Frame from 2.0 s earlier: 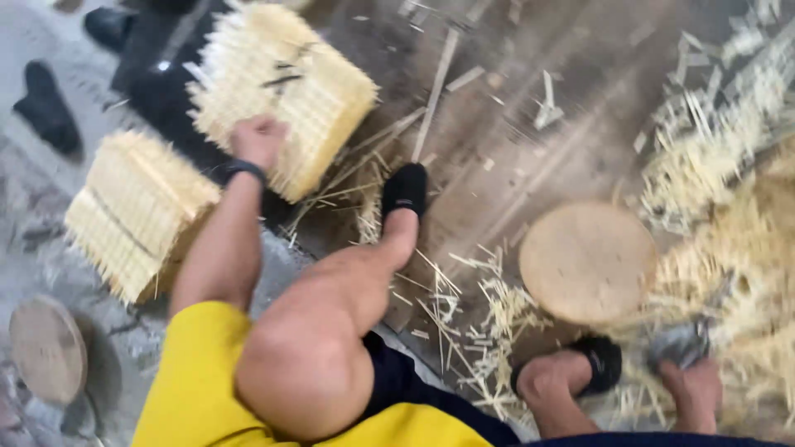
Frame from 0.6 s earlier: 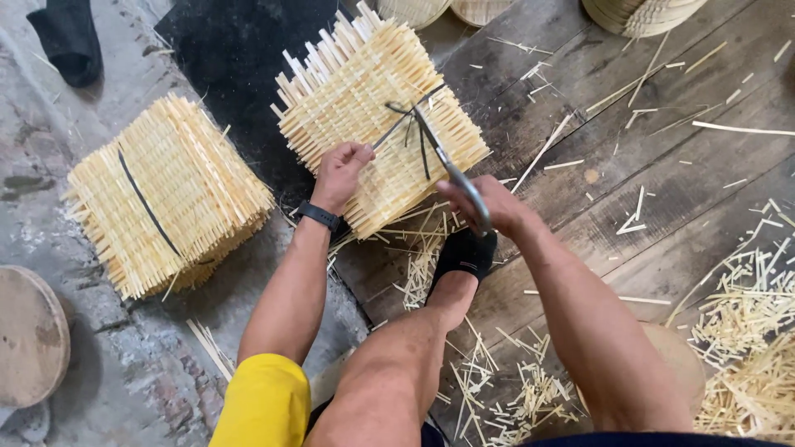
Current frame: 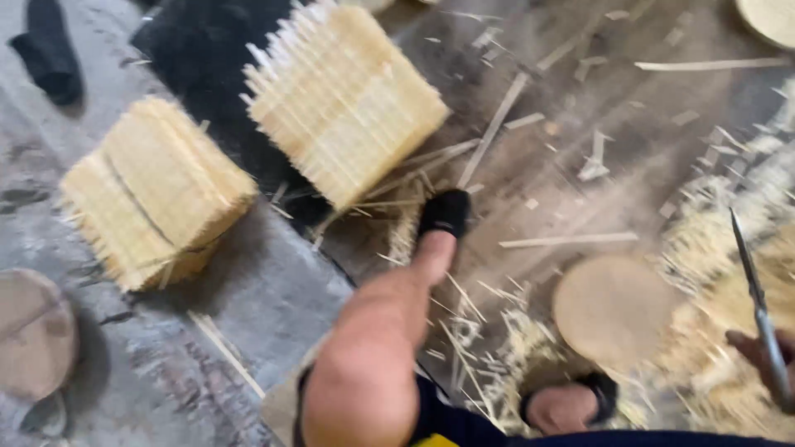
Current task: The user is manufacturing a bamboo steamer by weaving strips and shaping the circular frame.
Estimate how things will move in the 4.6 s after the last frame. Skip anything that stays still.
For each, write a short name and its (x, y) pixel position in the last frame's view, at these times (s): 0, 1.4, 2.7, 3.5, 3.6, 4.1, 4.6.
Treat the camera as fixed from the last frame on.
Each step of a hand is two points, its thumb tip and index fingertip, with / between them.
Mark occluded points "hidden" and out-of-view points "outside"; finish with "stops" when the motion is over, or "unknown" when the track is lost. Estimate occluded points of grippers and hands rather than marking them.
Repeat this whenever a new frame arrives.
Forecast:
woven bamboo mat: (345, 102) (345, 102) (346, 76) outside outside (614, 276) (605, 271)
left hand: (456, 186)/(451, 182) (472, 195)/(470, 167) (359, 151)/(315, 114) outside outside (571, 240)/(575, 208) (556, 237)/(552, 222)

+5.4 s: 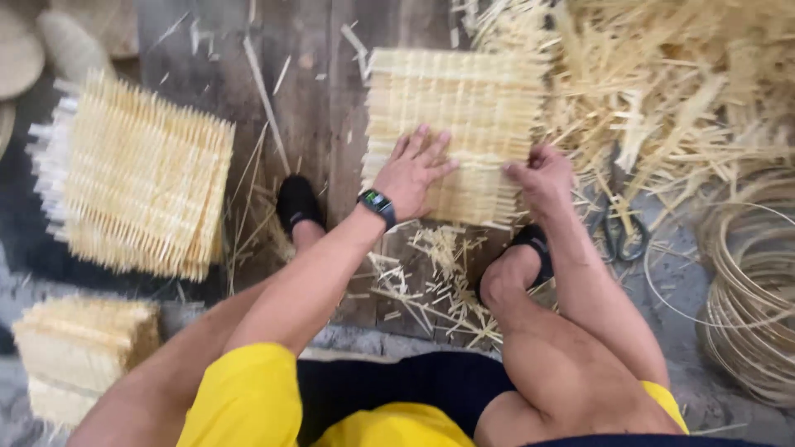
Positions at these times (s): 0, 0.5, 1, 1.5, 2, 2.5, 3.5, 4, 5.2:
woven bamboo mat: (455, 134) (444, 134) (441, 147) (441, 147) (441, 147) (441, 147) (441, 147) (458, 159) (438, 175)
bamboo hoop: (720, 267) (736, 274) (787, 205) (468, 204) (409, 172) (432, 161) (433, 165) (442, 179) (432, 172)
left hand: (422, 195)/(457, 161) (435, 216)/(458, 168) (554, 226)/(557, 183) (378, 112)/(414, 137) (343, 110)/(358, 123) (383, 157)/(376, 148) (384, 158)/(376, 151) (441, 118)/(448, 113) (440, 105)/(430, 109)
right hand: (505, 161)/(511, 148) (728, 256)/(759, 262) outside (592, 167)/(602, 158) (504, 139)/(499, 134) (501, 158)/(506, 154) (500, 159)/(508, 153) (416, 226)/(411, 189) (464, 101)/(464, 103)

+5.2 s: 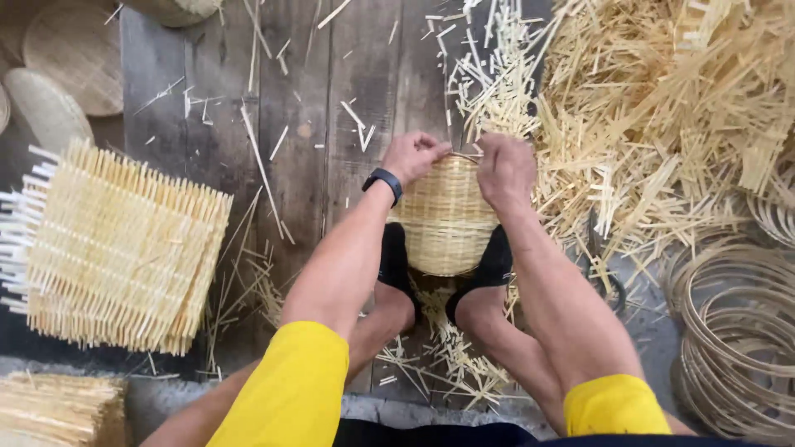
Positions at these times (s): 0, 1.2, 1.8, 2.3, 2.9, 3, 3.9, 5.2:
large metal scissors: (601, 273) (588, 281) (608, 304) (548, 238) (559, 266) (580, 257) (570, 264) (547, 224)
round wooden mold with block handle: hidden (488, 200) (483, 207) (488, 209) (492, 209) (493, 214) (506, 224) (500, 231)
woven bamboo mat: (445, 214) (483, 222) (481, 213) (488, 218) (492, 218) (493, 220) (504, 227) (495, 233)
bamboo hoop: (445, 214) (486, 217) (480, 211) (486, 216) (490, 214) (490, 217) (503, 227) (496, 232)
left hand: (451, 145)/(437, 147) (473, 255)/(480, 257) (494, 230)/(489, 172) (507, 220)/(469, 183) (509, 221)/(468, 179) (513, 222)/(475, 174) (510, 242)/(505, 187) (480, 255)/(520, 202)
right hand: (479, 146)/(475, 146) (592, 311)/(616, 299) (582, 330)/(588, 328) (559, 262)/(595, 250) (544, 259)/(549, 280) (566, 275)/(570, 290) (567, 285)/(577, 284) (567, 248)/(585, 245)

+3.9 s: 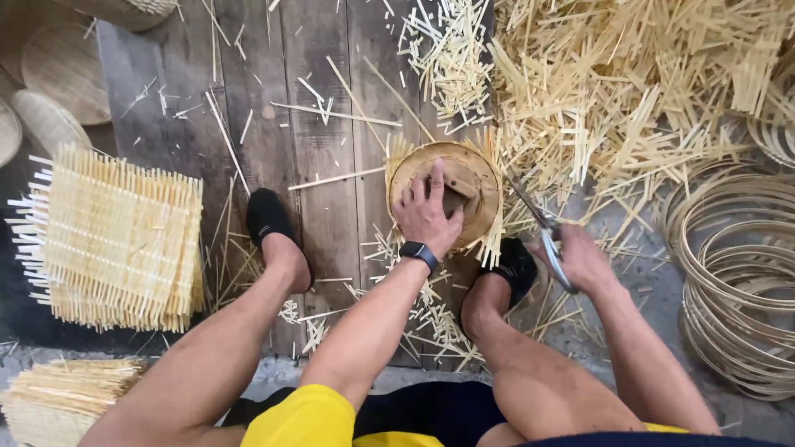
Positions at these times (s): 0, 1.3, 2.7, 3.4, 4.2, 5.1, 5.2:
large metal scissors: (543, 226) (516, 188) (492, 179) (502, 184) (504, 191) (518, 177) (507, 182)
round wooden mold with block handle: (447, 192) (441, 200) (432, 204) (418, 196) (426, 208) (423, 199) (424, 206)
woven bamboo mat: (447, 196) (438, 204) (429, 207) (416, 198) (424, 209) (423, 200) (424, 207)
bamboo hoop: (445, 196) (437, 202) (429, 205) (417, 197) (424, 209) (423, 200) (424, 207)
left hand: (459, 210)/(435, 156) (430, 228)/(452, 168) (427, 250)/(445, 173) (446, 219)/(425, 163) (418, 246)/(454, 201) (437, 237)/(453, 192) (437, 240)/(453, 195)
right hand: (531, 247)/(549, 245) (528, 209)/(551, 203) (508, 189)/(534, 171) (502, 207)/(544, 187) (524, 197)/(533, 186) (517, 198)/(545, 199) (518, 200)/(547, 188)

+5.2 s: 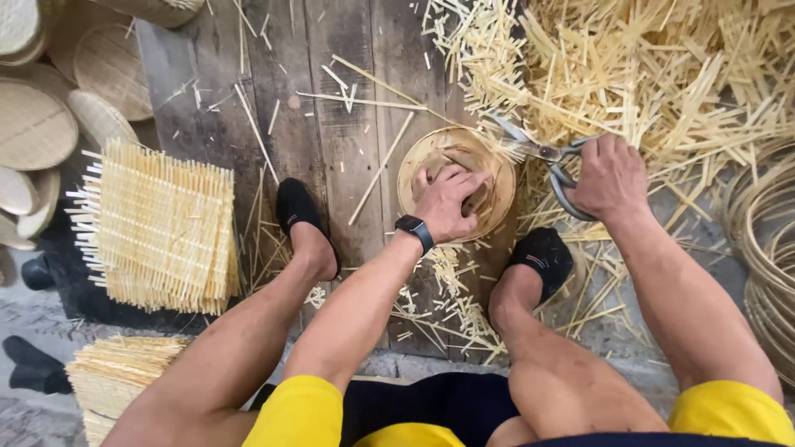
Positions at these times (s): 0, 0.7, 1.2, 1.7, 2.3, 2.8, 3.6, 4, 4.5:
large metal scissors: (549, 155) (562, 178) (580, 156) (624, 154) stops
round wooden mold with block handle: (457, 184) (459, 190) (458, 194) (475, 200) (482, 195) (480, 169) (474, 196) (469, 197) (523, 192)
woven bamboo mat: (457, 185) (459, 191) (458, 195) (475, 198) (481, 194) (479, 169) (471, 198) (473, 195) (366, 38)
bamboo hoop: (457, 185) (459, 191) (458, 195) (475, 197) (481, 193) (479, 169) (471, 198) (476, 195) (366, 38)
left hand: (471, 219)/(488, 171) (463, 230)/(484, 216) (479, 217)/(475, 208) (468, 144)/(466, 142) (431, 179)/(427, 175) (444, 199)/(451, 196) (411, 170)/(432, 178) (408, 174)/(421, 191) (366, 149)/(375, 152)
right hand: (562, 175)/(596, 160) (579, 185)/(591, 175) (574, 180)/(593, 181) (524, 186)/(532, 186) (528, 209)/(527, 211) (515, 204)/(508, 204) (439, 226)/(466, 160) (443, 233)/(469, 164) (504, 228)/(564, 149)

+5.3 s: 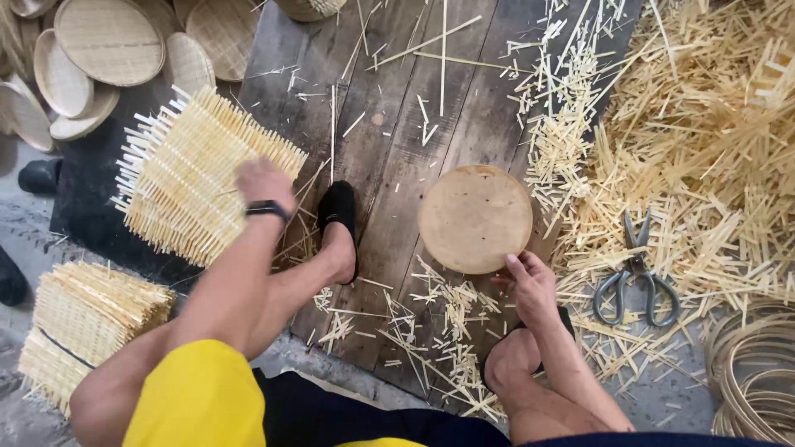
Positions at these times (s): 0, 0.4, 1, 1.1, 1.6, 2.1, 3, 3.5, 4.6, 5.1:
woven bamboo mat: (209, 174) (193, 167) (497, 197) (496, 198) (377, 126) (284, 157) stops
woven bamboo mat: hidden hidden hidden hidden (505, 204) (491, 215) (488, 208) (492, 200) (528, 224) (532, 204)
bamboo hoop: hidden hidden hidden hidden hidden hidden hidden outside (774, 215) (639, 273)
left hand: (283, 176)/(269, 159) (242, 169)/(241, 172) (460, 283)/(474, 274) (461, 262)/(463, 244) (325, 157)/(315, 155) (428, 211)/(404, 186) (453, 261)/(494, 232) (466, 272)/(504, 229) (464, 191)/(445, 169) (442, 227)/(432, 209)
right hand: (513, 257)/(507, 251) (524, 255)/(518, 254) (543, 245)/(536, 241) (531, 245)/(535, 235) (538, 240)/(545, 234) (527, 245)/(533, 235) (589, 236)/(585, 246) (771, 412)/(777, 414) (713, 314)/(740, 313) (564, 237)/(577, 230)

